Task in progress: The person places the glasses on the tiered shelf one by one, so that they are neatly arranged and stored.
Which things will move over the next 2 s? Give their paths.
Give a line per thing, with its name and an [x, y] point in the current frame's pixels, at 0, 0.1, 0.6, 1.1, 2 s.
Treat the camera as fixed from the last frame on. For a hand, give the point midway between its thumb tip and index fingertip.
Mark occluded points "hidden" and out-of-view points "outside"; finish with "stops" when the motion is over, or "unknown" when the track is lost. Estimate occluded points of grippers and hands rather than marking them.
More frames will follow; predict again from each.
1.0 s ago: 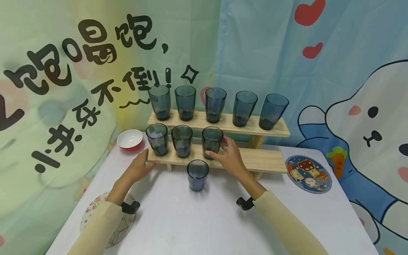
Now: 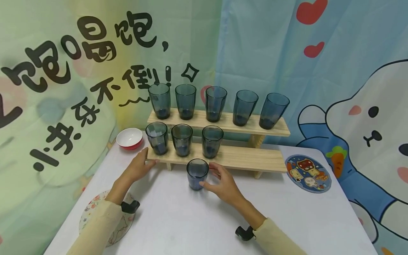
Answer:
short blue-gray glass: [197, 174] [197, 174] [197, 174] [197, 174] [234, 154]
right hand: [210, 171] [208, 171] [201, 170] [201, 171] [236, 152]

